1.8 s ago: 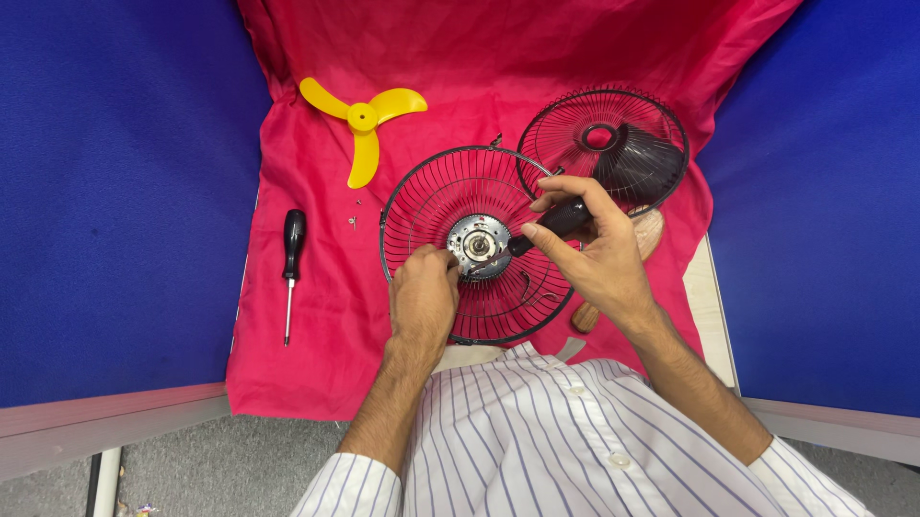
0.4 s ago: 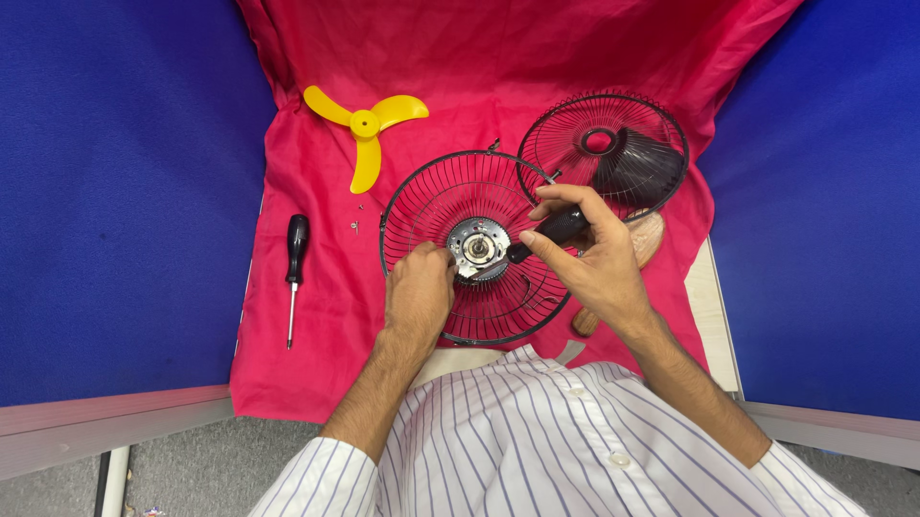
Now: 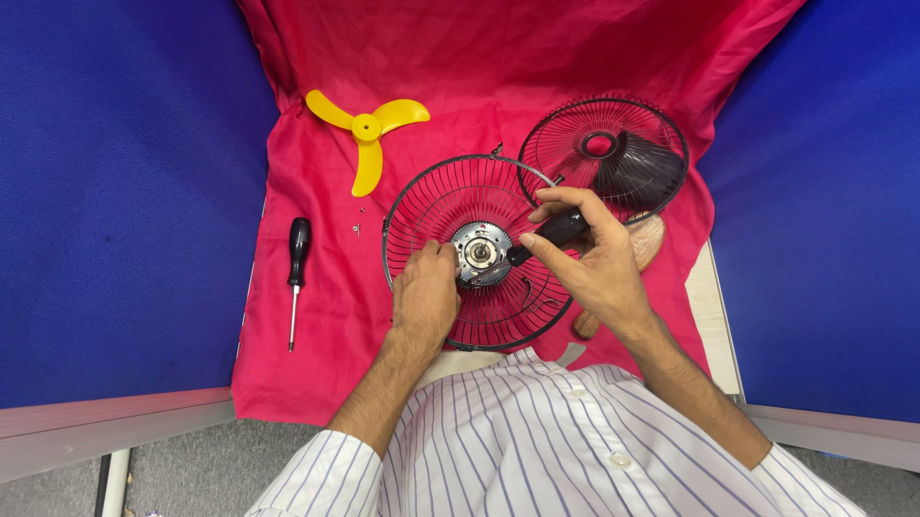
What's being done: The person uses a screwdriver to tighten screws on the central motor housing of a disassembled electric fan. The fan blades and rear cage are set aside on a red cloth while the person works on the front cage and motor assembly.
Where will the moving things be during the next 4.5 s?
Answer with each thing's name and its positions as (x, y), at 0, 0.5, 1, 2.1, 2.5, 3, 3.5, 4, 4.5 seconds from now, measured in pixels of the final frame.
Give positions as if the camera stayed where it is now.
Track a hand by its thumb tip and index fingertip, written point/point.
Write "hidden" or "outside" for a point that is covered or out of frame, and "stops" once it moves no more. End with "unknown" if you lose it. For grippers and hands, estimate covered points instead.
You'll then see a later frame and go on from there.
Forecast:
large black-handled screwdriver: (535, 244) (535, 247) (536, 246) (547, 232) (534, 234) (559, 241) (618, 224) (587, 241) (591, 242)
left hand: (453, 278)/(448, 258) (449, 266)/(448, 256) (449, 263)/(447, 257) (445, 255)/(436, 249) (436, 257)/(433, 249) (464, 257)/(456, 243) (353, 234)/(350, 223) (358, 236)/(351, 235) (357, 239)/(349, 239)
right hand: (527, 242)/(540, 195) (527, 243)/(541, 197) (529, 243)/(543, 199) (541, 226)/(560, 181) (530, 233)/(547, 189) (562, 232)/(603, 178) (654, 187)/(693, 163) (609, 213)/(641, 183) (615, 213)/(646, 186)

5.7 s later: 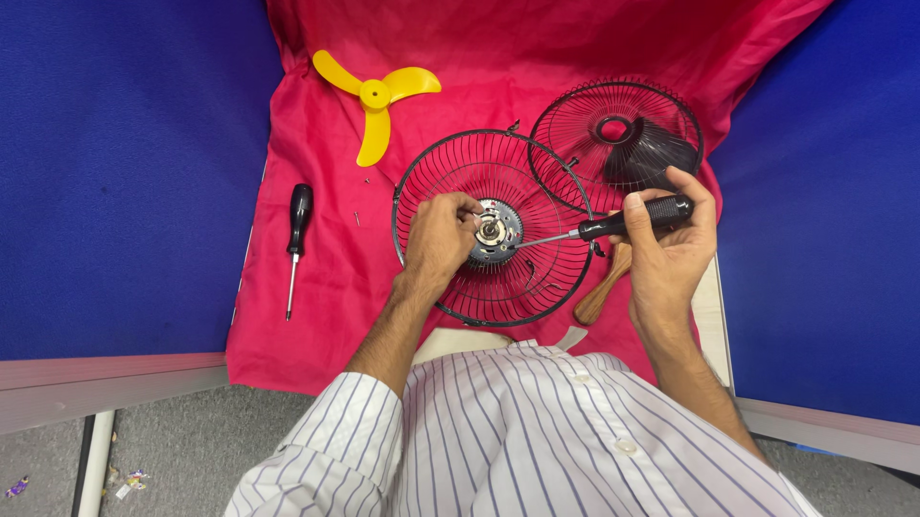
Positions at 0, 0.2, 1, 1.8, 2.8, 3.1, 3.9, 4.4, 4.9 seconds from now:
large black-handled screwdriver: (607, 225) (606, 227) (612, 227) (597, 231) (597, 233) (593, 232) (539, 236) (535, 235) (511, 232)
left hand: (475, 222)/(475, 210) (480, 211)/(483, 201) (480, 210)/(483, 193) (471, 248)/(476, 238) (479, 254)/(473, 229) (478, 248)/(477, 238) (469, 244)/(470, 240) (465, 242)/(472, 236) (461, 248)/(471, 237)
right hand: (631, 200)/(667, 171) (631, 202)/(666, 173) (641, 201)/(677, 175) (620, 203)/(656, 174) (621, 204)/(656, 176) (615, 205)/(650, 173) (539, 232)/(564, 188) (535, 235)/(558, 190) (511, 243)/(522, 180)

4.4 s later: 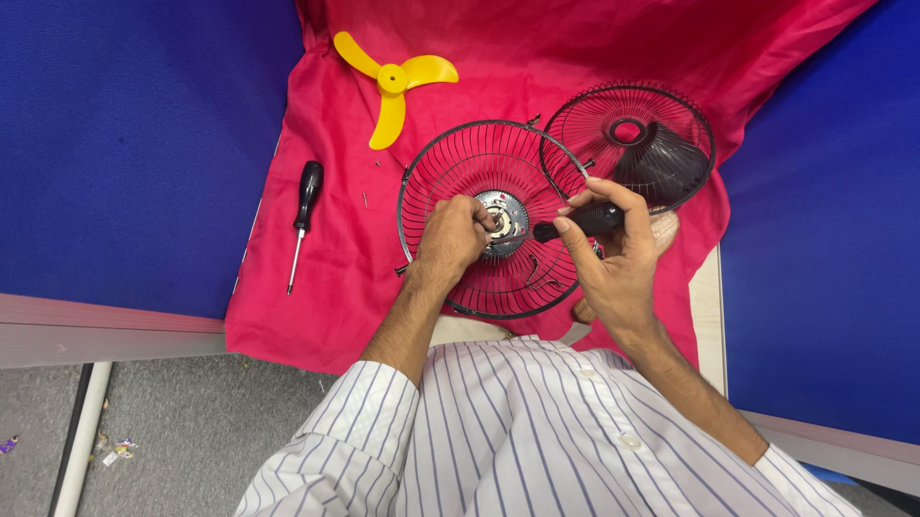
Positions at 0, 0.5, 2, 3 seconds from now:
large black-handled screwdriver: (561, 227) (541, 220) (536, 208) (553, 198)
left hand: (482, 232)/(489, 227) (477, 238)/(489, 228) (496, 247)/(494, 229) (498, 249)/(496, 233)
right hand: (560, 227)/(589, 184) (538, 232)/(558, 169) (532, 220)/(546, 143) (540, 209)/(559, 136)

